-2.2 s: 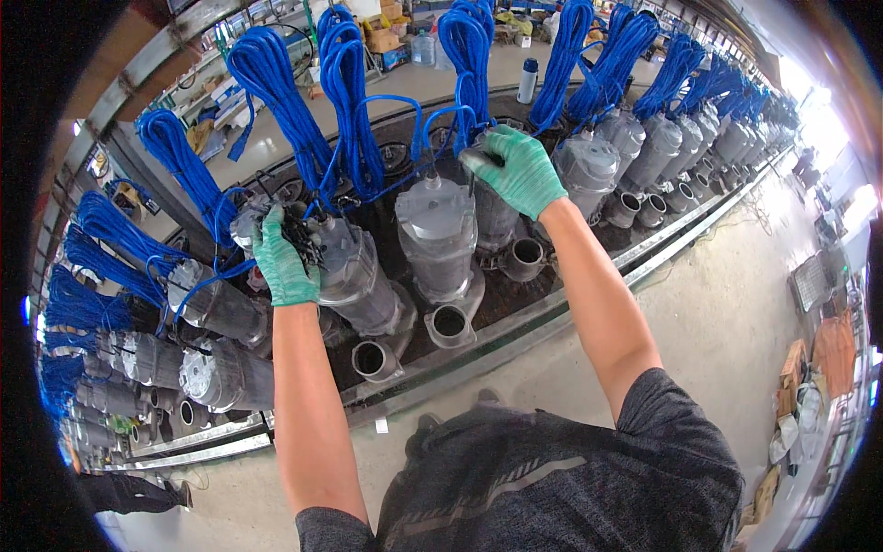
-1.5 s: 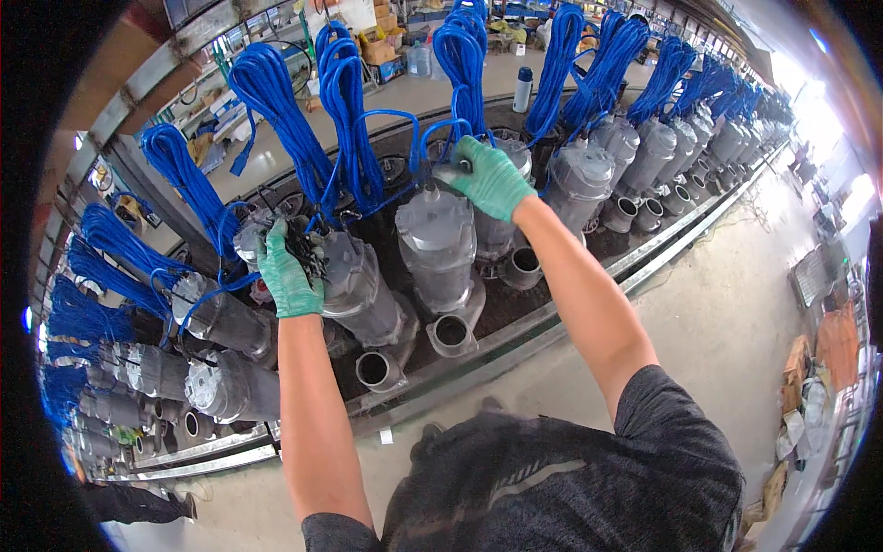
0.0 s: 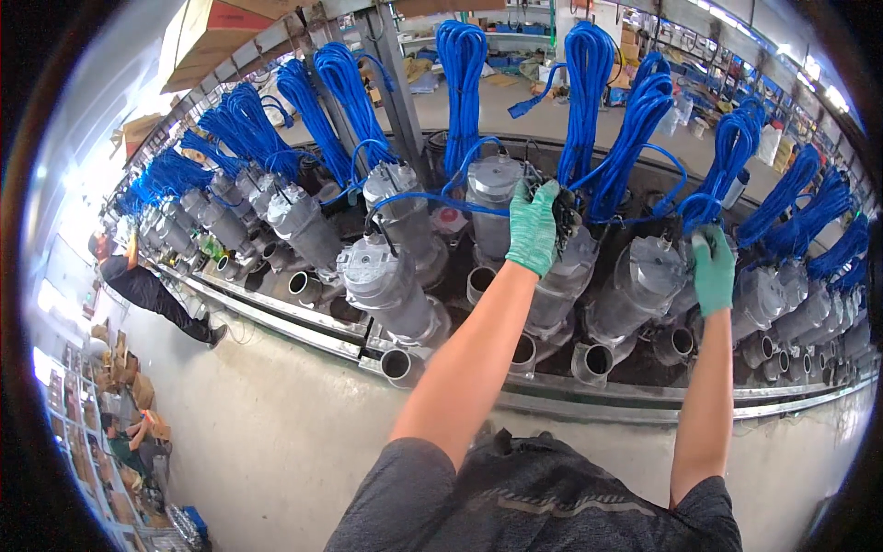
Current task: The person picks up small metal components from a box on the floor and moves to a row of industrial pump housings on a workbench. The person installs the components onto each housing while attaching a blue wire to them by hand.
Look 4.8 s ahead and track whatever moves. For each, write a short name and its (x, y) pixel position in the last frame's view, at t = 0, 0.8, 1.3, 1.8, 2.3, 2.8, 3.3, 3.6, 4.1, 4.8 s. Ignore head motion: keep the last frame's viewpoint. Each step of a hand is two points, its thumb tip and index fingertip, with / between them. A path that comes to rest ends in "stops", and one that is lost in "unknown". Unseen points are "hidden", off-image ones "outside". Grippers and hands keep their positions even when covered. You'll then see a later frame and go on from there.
bunch of small black metal stems: (559, 211) (552, 214) (548, 219) (547, 216) (548, 217) (548, 215) (548, 216) (545, 217) (554, 220) (575, 301)
thin black threaded stem: hidden (695, 242) (674, 224) (695, 241) (680, 228) (685, 247) (683, 244) (684, 244) (688, 239) (689, 254)
left hand: (557, 183)/(546, 184) (550, 179)/(552, 183) (546, 179)/(548, 183) (544, 177)/(548, 181) (545, 179)/(551, 185) (546, 178)/(547, 179) (547, 180)/(550, 181) (542, 182)/(549, 184) (549, 182)/(556, 189) (581, 259)/(589, 259)
right hand: (699, 237)/(700, 229) (697, 248)/(696, 245) (686, 231)/(683, 218) (698, 243)/(702, 249) (691, 238)/(692, 229) (696, 253)/(682, 245) (691, 239)/(681, 238) (688, 234)/(684, 244) (700, 225)/(699, 243) (620, 315)/(625, 299)

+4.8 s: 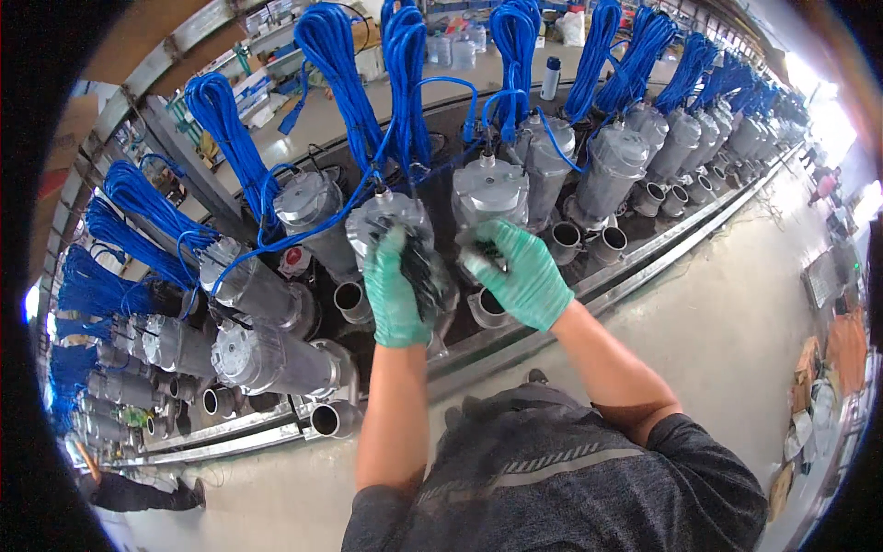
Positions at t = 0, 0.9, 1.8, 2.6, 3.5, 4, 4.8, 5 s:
bunch of small black metal stems: (418, 272) (522, 238) (468, 163) stops
thin black threaded stem: (479, 253) (644, 197) (586, 112) (557, 108) (549, 115) (556, 107) stops
left hand: (397, 231)/(407, 225) (506, 194)/(514, 203) (450, 127)/(449, 129) (449, 129)/(449, 129) (448, 130)/(448, 131) (450, 129)/(446, 133) stops
right hand: (467, 258)/(466, 239) (645, 181)/(634, 182) (588, 108)/(589, 98) (554, 113)/(554, 105) (546, 119)/(553, 112) (556, 101)/(563, 81) (561, 101)/(555, 86) (564, 102)/(556, 89)

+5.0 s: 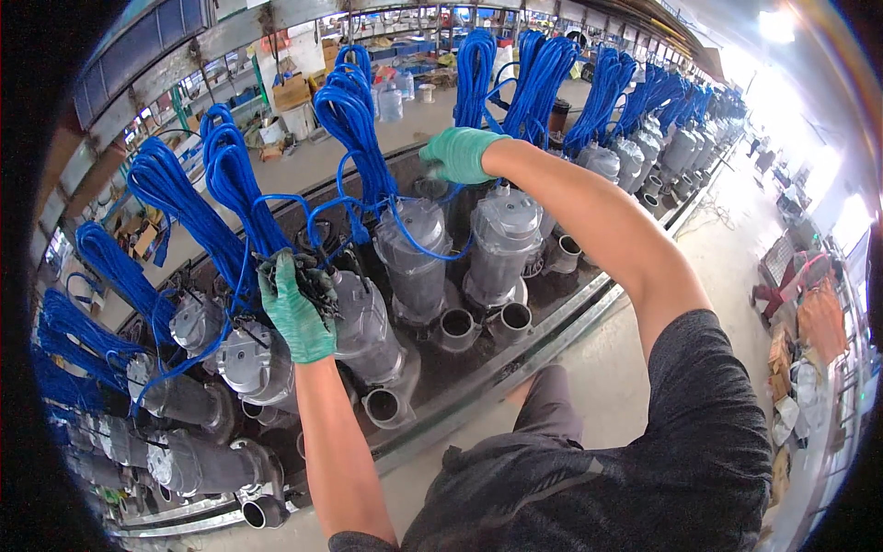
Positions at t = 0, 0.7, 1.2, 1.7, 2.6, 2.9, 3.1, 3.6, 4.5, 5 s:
right hand: (433, 177)/(428, 160) (402, 174)/(418, 175) (433, 178)/(426, 163) (420, 190)/(422, 184) (425, 178)/(439, 175) (427, 182)/(434, 174) (431, 191)/(425, 178) (418, 169)/(427, 154) (435, 173)/(436, 159) (429, 181)/(429, 165)

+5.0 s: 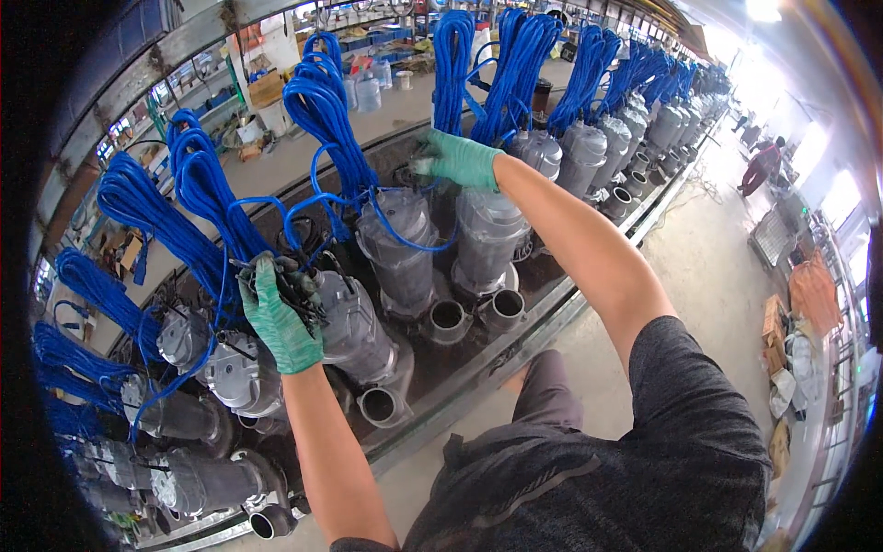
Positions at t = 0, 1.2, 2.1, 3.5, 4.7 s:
bunch of small black metal stems: (292, 291) (294, 297) (270, 301) (527, 305) (269, 329)
thin black threaded stem: (415, 175) (411, 174) (397, 170) (434, 177) (434, 177)
thin black threaded stem: hidden hidden hidden (540, 292) (509, 170)
left hand: (260, 257)/(271, 262) (263, 264)/(269, 258) (239, 274)/(250, 271) (528, 280)/(515, 279) (236, 300)/(241, 299)
right hand: (411, 171)/(410, 154) (404, 156)/(420, 167) (398, 164)/(409, 158) (549, 295)/(528, 280) (509, 182)/(501, 173)

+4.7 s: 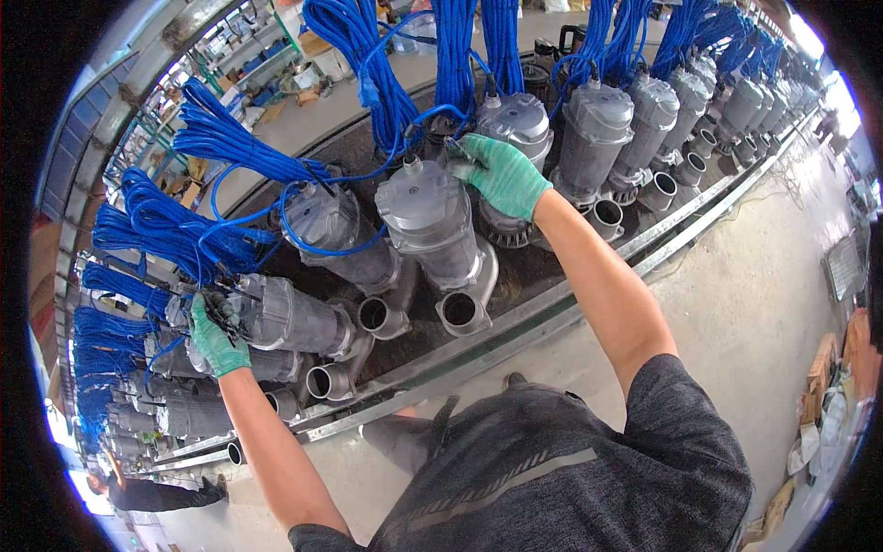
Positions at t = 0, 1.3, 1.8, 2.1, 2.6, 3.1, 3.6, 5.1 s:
thin black threaded stem: (457, 152) (443, 163) (445, 164) (447, 164) (441, 164) (444, 162) (443, 165) (446, 138)
right hand: (453, 169)/(449, 155) (435, 181)/(453, 159) (440, 181)/(443, 156) (438, 181)/(443, 150) (443, 179)/(442, 159) (442, 180)/(445, 166) (446, 176)/(447, 164) (452, 137)/(450, 123)

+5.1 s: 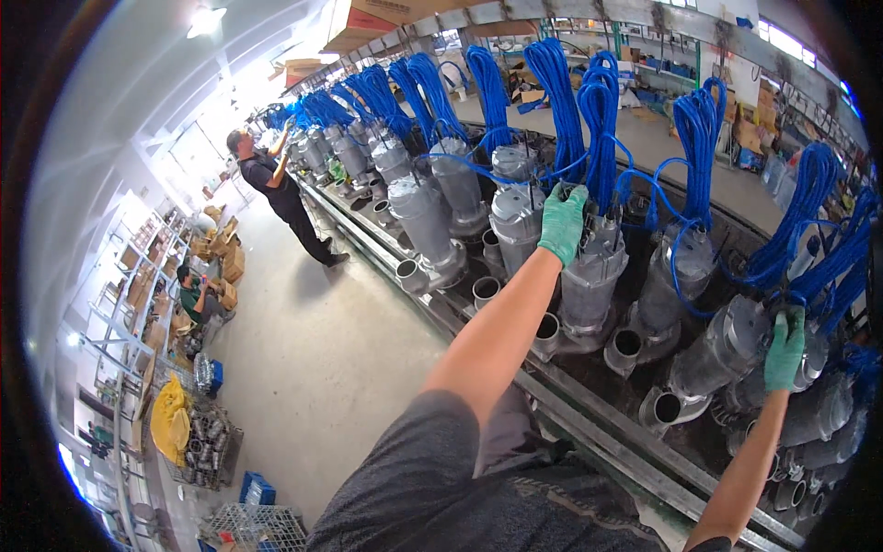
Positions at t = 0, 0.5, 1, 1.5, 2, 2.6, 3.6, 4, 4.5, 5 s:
bunch of small black metal stems: (579, 210) (567, 218) (565, 215) (562, 214) (549, 223) (644, 392) (625, 430) (619, 420) (622, 395) (652, 379)
thin black threaded stem: (777, 310) (781, 322) (774, 325) (776, 322) (778, 320) (782, 333) stops
left hand: (582, 186)/(581, 187) (572, 188)/(574, 193) (562, 182)/(565, 186) (561, 182)/(564, 187) (549, 189)/(556, 193) (656, 349)/(661, 362) (643, 408)/(639, 411) (640, 397)/(638, 401) (645, 372)/(644, 377) (664, 386)/(665, 379)
right hand: (781, 316)/(785, 305) (774, 323)/(793, 321) (776, 318)/(772, 343) (776, 322)/(781, 313) (776, 320)/(793, 310) (642, 428)/(666, 400) (691, 474)/(698, 458) (688, 462)/(695, 447) (668, 450)/(675, 433) (645, 419)/(652, 404)

